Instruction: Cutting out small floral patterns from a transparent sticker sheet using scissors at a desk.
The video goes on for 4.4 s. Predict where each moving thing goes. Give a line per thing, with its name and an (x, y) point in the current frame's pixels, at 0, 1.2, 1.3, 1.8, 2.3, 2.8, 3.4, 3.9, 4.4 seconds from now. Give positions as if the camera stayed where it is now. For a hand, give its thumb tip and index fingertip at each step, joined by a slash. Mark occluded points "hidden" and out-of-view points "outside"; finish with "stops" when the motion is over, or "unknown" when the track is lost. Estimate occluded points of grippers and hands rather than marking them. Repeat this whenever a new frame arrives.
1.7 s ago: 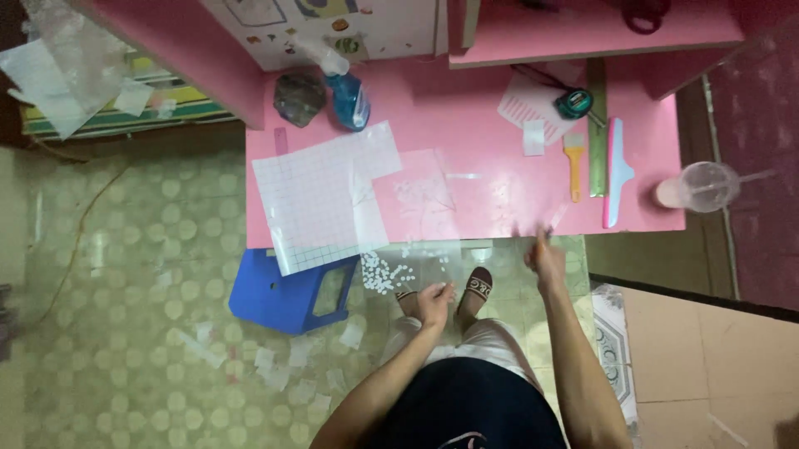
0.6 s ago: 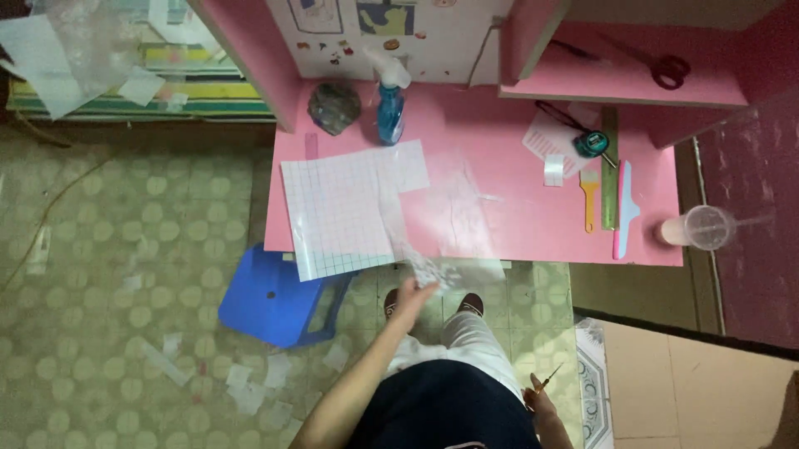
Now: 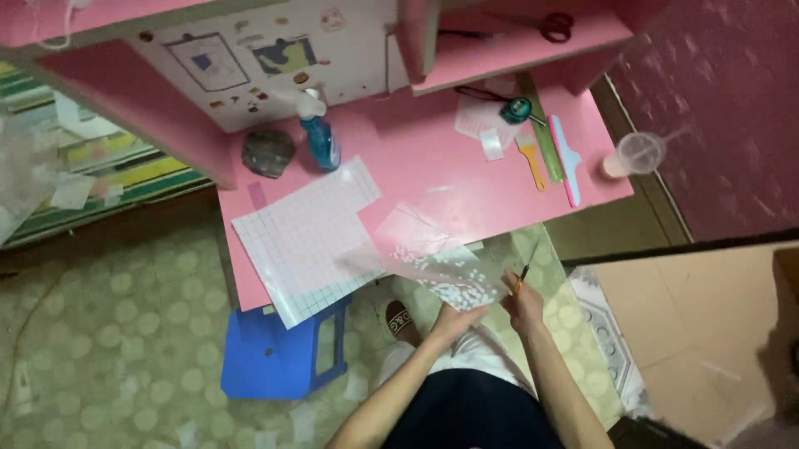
transparent floral sticker sheet: (424, 259) (448, 195) (449, 193) (460, 202) (405, 219) stops
orange-handled scissors: (522, 274) (555, 127) (554, 121) (526, 114) (530, 179) (504, 287) (483, 278) stops
left hand: (493, 307)/(474, 287) (377, 253)/(375, 238) (379, 250)/(377, 237) (406, 266)/(402, 259) (434, 268)/(425, 266) (446, 263)/(429, 271) (453, 263)/(444, 270) stops
right hand: (509, 273)/(509, 272) (522, 146)/(524, 141) (524, 139)/(526, 135) (508, 117)/(513, 117) (515, 179)/(516, 198) (492, 283)/(504, 322) (474, 276)/(485, 308) stops

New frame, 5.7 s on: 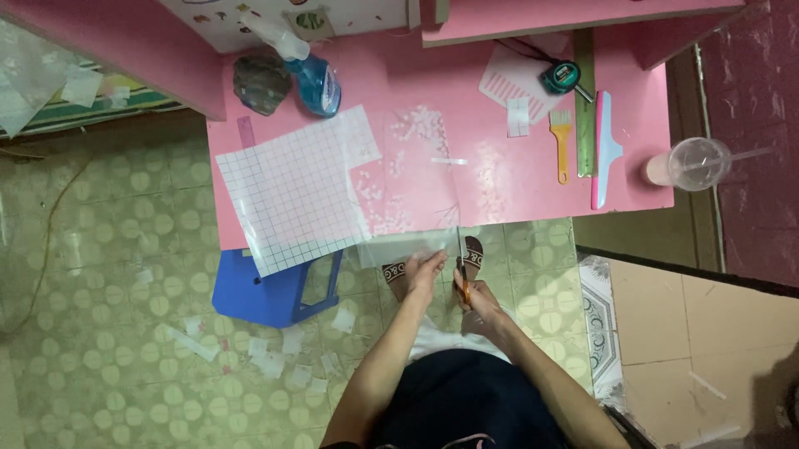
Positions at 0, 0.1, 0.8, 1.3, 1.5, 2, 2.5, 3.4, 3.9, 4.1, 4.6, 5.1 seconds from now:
transparent floral sticker sheet: (408, 187) (409, 187) (412, 190) (412, 190) (412, 190) (411, 192) (412, 194) (411, 199) (411, 201) stops
left hand: (447, 251)/(432, 251) (447, 252)/(432, 252) (449, 256)/(435, 255) (449, 257)/(435, 256) (449, 258)/(434, 258) (447, 260)/(432, 257) (447, 265)/(432, 262) (445, 267)/(429, 264) (445, 270)/(431, 266) stops

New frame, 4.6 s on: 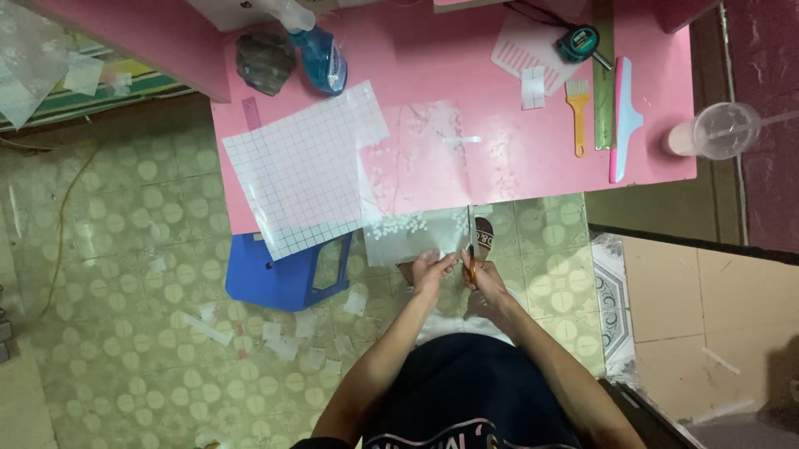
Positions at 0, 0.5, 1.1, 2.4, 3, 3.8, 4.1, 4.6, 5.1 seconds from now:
transparent floral sticker sheet: (418, 183) (417, 184) (414, 188) (411, 194) (409, 197) (405, 201) (403, 202) (403, 205) (401, 209)
left hand: (455, 252)/(440, 249) (453, 254)/(439, 251) (452, 259)/(437, 255) (447, 266)/(434, 261) (448, 268)/(431, 263) (444, 272)/(429, 267) (443, 274)/(427, 268) (440, 277)/(427, 273) (440, 281)/(427, 276)
right hand: (459, 249)/(466, 277) (459, 250)/(467, 279) (456, 250)/(464, 277) (451, 250)/(458, 282) (450, 253)/(457, 281) (449, 251)/(460, 276) (446, 252)/(457, 276) (443, 253)/(455, 277) (447, 254)/(449, 271)

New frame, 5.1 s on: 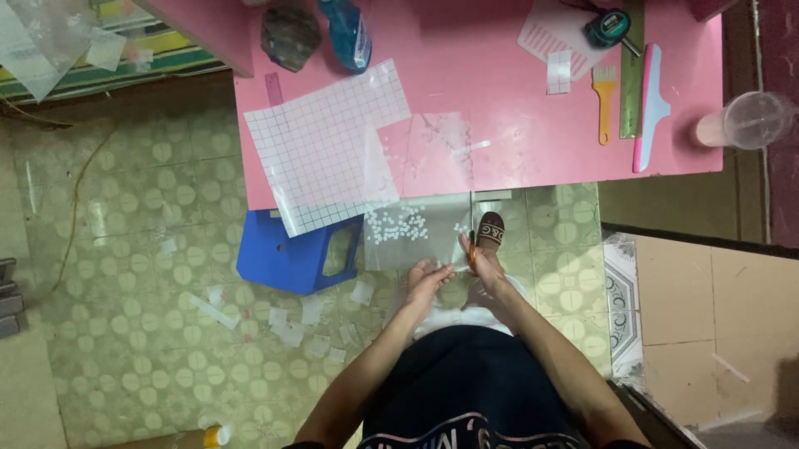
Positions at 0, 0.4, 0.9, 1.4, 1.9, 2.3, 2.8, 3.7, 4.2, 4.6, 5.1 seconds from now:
transparent floral sticker sheet: (418, 192) (418, 194) (420, 197) (419, 199) (420, 201) (419, 203) (417, 205) (417, 210) stops
left hand: (454, 266)/(441, 261) (454, 267)/(440, 262) (454, 271)/(440, 265) (454, 273)/(439, 268) (454, 275)/(438, 267) (454, 277)/(439, 268) (455, 279)/(438, 271) (454, 283)/(438, 275) (454, 286)/(437, 278) (453, 289)/(436, 280) (451, 291)/(434, 282)

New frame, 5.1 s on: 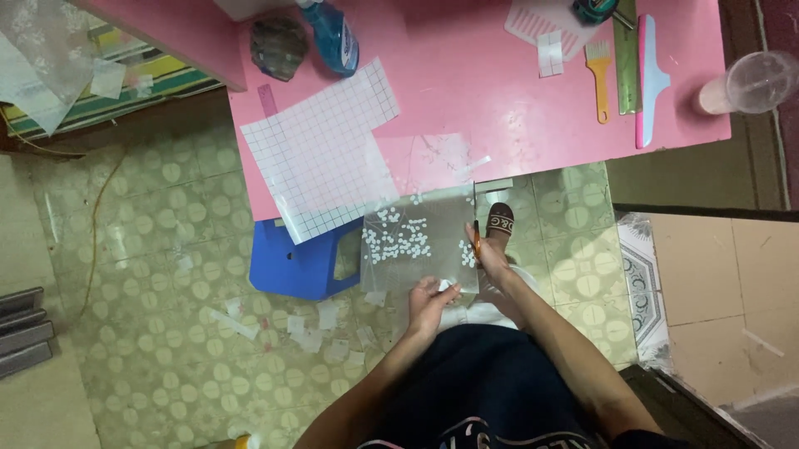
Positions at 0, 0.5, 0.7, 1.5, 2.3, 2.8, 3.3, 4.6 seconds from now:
transparent floral sticker sheet: (418, 213) (418, 217) (419, 218) (415, 220) (412, 224) (411, 226) (409, 228) (424, 236)
orange-handled scissors: (476, 224) (475, 225) (476, 225) (474, 225) (471, 224) (472, 224) (471, 223) (493, 225)
left hand: (460, 286)/(443, 278) (459, 290)/(441, 282) (459, 290)/(440, 281) (457, 292)/(440, 283) (453, 296)/(437, 286) (452, 298)/(436, 289) (450, 300)/(434, 292) (450, 308)/(439, 294)
right hand: (461, 228)/(468, 254) (463, 226)/(471, 252) (463, 227)/(470, 252) (462, 225)/(471, 252) (458, 225)/(466, 250) (456, 225)/(464, 249) (457, 225)/(466, 249) (466, 217)/(468, 216)

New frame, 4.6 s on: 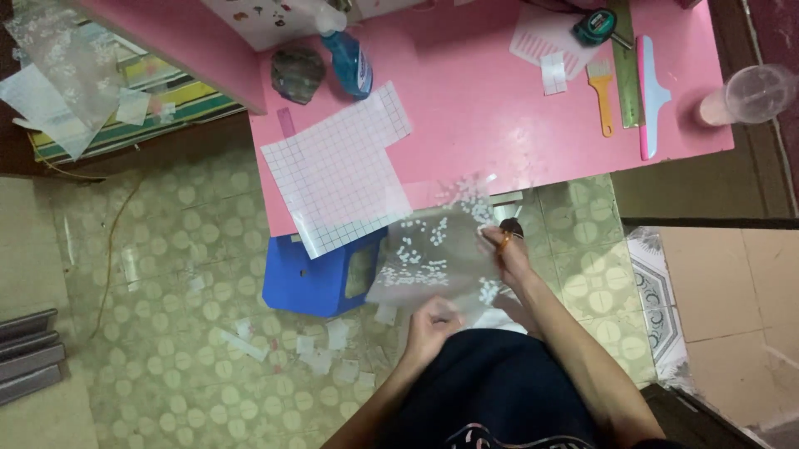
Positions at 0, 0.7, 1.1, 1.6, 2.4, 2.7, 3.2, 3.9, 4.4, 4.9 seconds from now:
transparent floral sticker sheet: (437, 249) (448, 168) (460, 164) (469, 143) (469, 143) (469, 143) (469, 143) (469, 143) (465, 145) (474, 140)
orange-handled scissors: (504, 237) (444, 84) (611, 182) (615, 242) (615, 270) (632, 238) (534, 206) (576, 204) (606, 214) (614, 213)
left hand: (466, 319)/(454, 305) (459, 229)/(448, 227) (464, 212)/(460, 214) (460, 229)/(460, 233) (435, 213)/(430, 216) (532, 243)/(523, 241) (568, 232)/(554, 216) (485, 201)/(470, 186) (422, 182)/(389, 172) (418, 180)/(411, 177)
right hand: (478, 230)/(480, 229) (459, 102)/(459, 91) (583, 192)/(584, 195) (604, 226)/(593, 241) (624, 288)/(604, 280) (637, 232)/(599, 245) (537, 226)/(532, 252) (565, 220)/(561, 229) (597, 215)/(592, 234) (606, 217)/(594, 233)

